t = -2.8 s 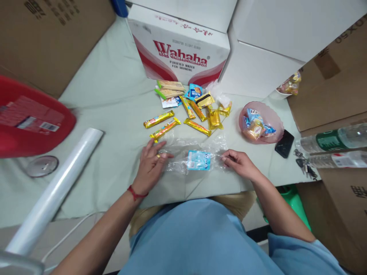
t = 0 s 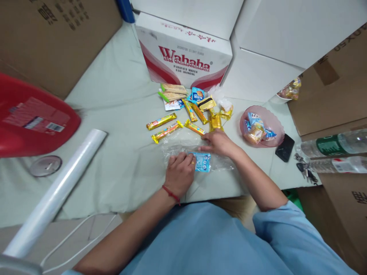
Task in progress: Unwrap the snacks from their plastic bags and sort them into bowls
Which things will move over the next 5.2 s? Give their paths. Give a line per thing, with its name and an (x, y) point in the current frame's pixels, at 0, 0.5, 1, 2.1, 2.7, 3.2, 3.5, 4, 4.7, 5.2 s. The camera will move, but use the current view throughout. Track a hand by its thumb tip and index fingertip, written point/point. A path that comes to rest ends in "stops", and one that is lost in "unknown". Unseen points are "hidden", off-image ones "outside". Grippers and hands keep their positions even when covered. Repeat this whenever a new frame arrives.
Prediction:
light blue snack packet: (202, 162) (201, 161) (196, 166) (194, 158) (195, 159) (201, 158) (201, 158) (201, 158) (191, 156) (189, 152)
clear plastic wrap sheet: (195, 153) (194, 154) (190, 159) (190, 157) (190, 160) (200, 158) (206, 159) (208, 161) (191, 155) (189, 152)
left hand: (194, 162)/(197, 159) (193, 164)/(196, 158) (191, 167)/(195, 161) (184, 164)/(191, 165) (179, 159)/(174, 157) (193, 170)/(202, 162) (195, 173)/(203, 166) (200, 173)/(210, 163) (198, 179)/(204, 171) (174, 173)/(177, 170)
right hand: (199, 148)/(202, 144) (196, 147)/(195, 149) (199, 163)/(191, 159) (200, 165)/(191, 157) (199, 167)/(188, 162) (212, 168)/(203, 158) (220, 160)/(213, 157) (225, 167)/(220, 161) (195, 150)/(193, 151) (178, 164)/(186, 156)

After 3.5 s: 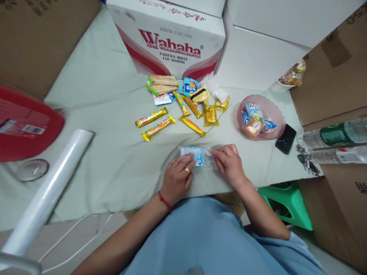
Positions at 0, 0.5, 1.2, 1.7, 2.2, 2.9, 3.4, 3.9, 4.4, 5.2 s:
light blue snack packet: (194, 156) (194, 155) (183, 153) (182, 149) (191, 164) (233, 132) (262, 110) stops
clear plastic wrap sheet: (199, 157) (201, 158) (184, 152) (182, 149) (189, 164) (232, 132) (262, 110) stops
clear plastic wrap sheet: (221, 95) (221, 95) (221, 95) (221, 95) (221, 95) (221, 95) (221, 95) (216, 97) (196, 145) (194, 143)
left hand: (189, 170)/(197, 163) (195, 170)/(205, 160) (193, 176)/(200, 167) (166, 172)/(169, 169) (186, 164)/(185, 157) (167, 173)/(167, 170) (158, 176)/(160, 172) (157, 173)/(163, 171) (191, 145)/(191, 140) (188, 146)/(188, 147)
right hand: (215, 156)/(208, 153) (221, 163)/(216, 157) (189, 146)/(187, 148) (172, 162)/(180, 153) (199, 159)/(194, 155) unknown

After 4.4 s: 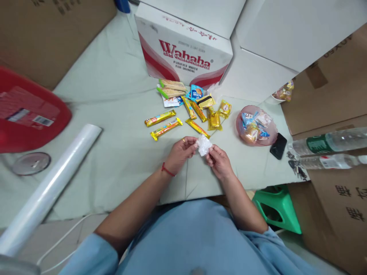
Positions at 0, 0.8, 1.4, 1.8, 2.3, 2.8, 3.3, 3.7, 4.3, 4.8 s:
clear plastic wrap sheet: (204, 146) (201, 145) (201, 147) (206, 144) (204, 148) (202, 148) (198, 151) (195, 152) (198, 155) (196, 155)
left hand: (201, 145)/(199, 142) (195, 148)/(194, 148) (195, 148)/(196, 149) (191, 153)/(192, 148) (198, 150)/(199, 154) (195, 147)/(196, 151) (192, 144)/(192, 146) (184, 139)/(185, 144) (191, 139)/(194, 146) (192, 139)/(196, 144)

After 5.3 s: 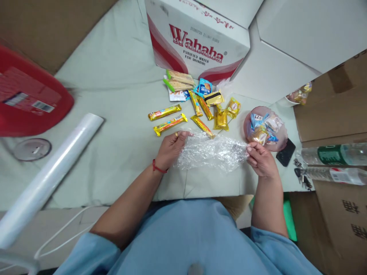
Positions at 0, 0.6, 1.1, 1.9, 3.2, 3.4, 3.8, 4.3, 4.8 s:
clear plastic wrap sheet: (212, 152) (210, 150) (217, 155) (222, 164) (202, 165) (200, 159) (200, 155) (199, 159) (197, 162)
left hand: (188, 131)/(193, 137) (185, 129)/(190, 136) (193, 138)/(188, 128) (197, 148)/(194, 137) (193, 149)/(190, 156) (175, 142)/(175, 150) (171, 145)/(163, 141) (176, 168)/(185, 171) (166, 168)/(172, 165)
right hand: (247, 148)/(249, 148) (193, 167)/(194, 161) (193, 150)/(192, 154) (220, 153)/(220, 154) (208, 154)/(206, 158) (221, 153)/(219, 154) (228, 157)/(228, 157) (225, 158)/(225, 155) (224, 155)/(223, 154)

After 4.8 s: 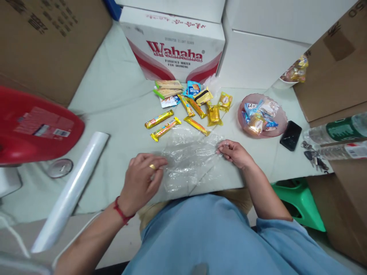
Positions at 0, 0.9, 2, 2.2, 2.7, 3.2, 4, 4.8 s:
clear plastic wrap sheet: (192, 159) (201, 160) (200, 161) (200, 159) (203, 159) (202, 162) (198, 163) (198, 165)
golden yellow snack packet: (214, 115) (214, 115) (214, 115) (214, 115) (214, 115) (213, 115) (204, 151) (198, 159)
left hand: (162, 167)/(169, 164) (179, 170)/(177, 149) (174, 150)/(177, 137) (173, 147)/(171, 140) (178, 150)/(178, 139) (185, 154)/(176, 138) (184, 154)/(176, 137) (174, 166)/(180, 154)
right hand: (218, 148)/(219, 148) (244, 154)/(246, 151) (174, 214)/(164, 203) (174, 214)/(164, 201) (174, 214)/(166, 201) (210, 125)/(213, 117) (212, 158)/(199, 144) (215, 185)/(209, 161)

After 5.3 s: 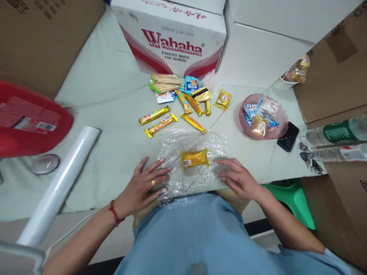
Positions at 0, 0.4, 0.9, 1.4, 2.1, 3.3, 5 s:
clear plastic wrap sheet: (192, 165) (189, 151) (185, 149) (188, 150) (184, 159) (197, 157) hidden
golden yellow snack packet: (194, 159) (194, 159) (194, 159) (195, 158) (190, 158) (193, 156) (254, 127)
left hand: (159, 187)/(170, 181) (156, 150)/(157, 151) (169, 174)/(180, 165) (189, 165)/(197, 156) (150, 155)/(157, 155) (190, 169)/(198, 158) (162, 178)/(168, 172)
right hand: (224, 179)/(217, 178) (224, 146)/(222, 145) (205, 147)/(199, 146) (197, 134)/(197, 135) (187, 169)/(187, 169) (214, 156)/(213, 158) (246, 103)/(245, 106)

